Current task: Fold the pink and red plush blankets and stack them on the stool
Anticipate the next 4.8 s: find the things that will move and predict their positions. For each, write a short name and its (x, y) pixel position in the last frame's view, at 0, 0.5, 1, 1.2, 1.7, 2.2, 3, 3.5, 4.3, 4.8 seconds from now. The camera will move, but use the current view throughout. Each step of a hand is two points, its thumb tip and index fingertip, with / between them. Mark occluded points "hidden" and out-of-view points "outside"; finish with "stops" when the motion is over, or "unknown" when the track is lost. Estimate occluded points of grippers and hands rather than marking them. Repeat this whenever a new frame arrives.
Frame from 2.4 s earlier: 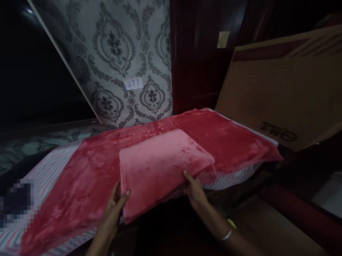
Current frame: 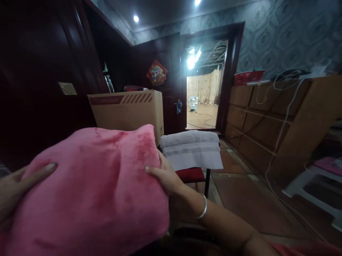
folded pink plush blanket: (96, 188) (177, 141) (194, 143) (193, 147) (192, 148) (192, 145) (189, 149) (189, 149) (189, 149) hidden
right hand: (146, 168)/(146, 148) (204, 120)/(202, 117) (213, 127)/(212, 124) (210, 131)/(210, 129) (209, 130)/(208, 126) (211, 129)/(210, 123) (192, 131)/(191, 124) (192, 131)/(191, 125) (125, 228)/(115, 229) (98, 234)/(96, 232)

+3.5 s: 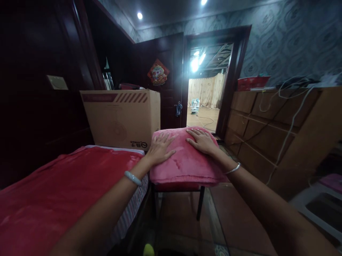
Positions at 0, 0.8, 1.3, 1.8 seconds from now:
left hand: (175, 152)/(175, 138) outside unknown
right hand: (186, 139)/(186, 131) outside outside/(65, 252) outside

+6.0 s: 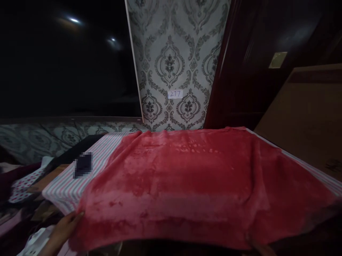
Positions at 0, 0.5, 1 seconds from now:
red plush blanket: (192, 181) (192, 168) (188, 165)
left hand: (83, 211)/(78, 218) (110, 155)/(111, 155) (127, 136)/(125, 140)

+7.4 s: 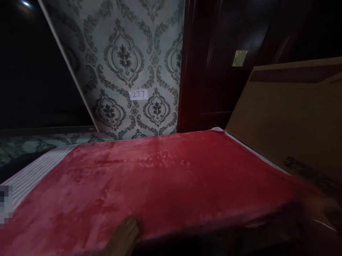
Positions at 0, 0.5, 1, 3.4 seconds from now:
red plush blanket: hidden (149, 181) (153, 168) (162, 161)

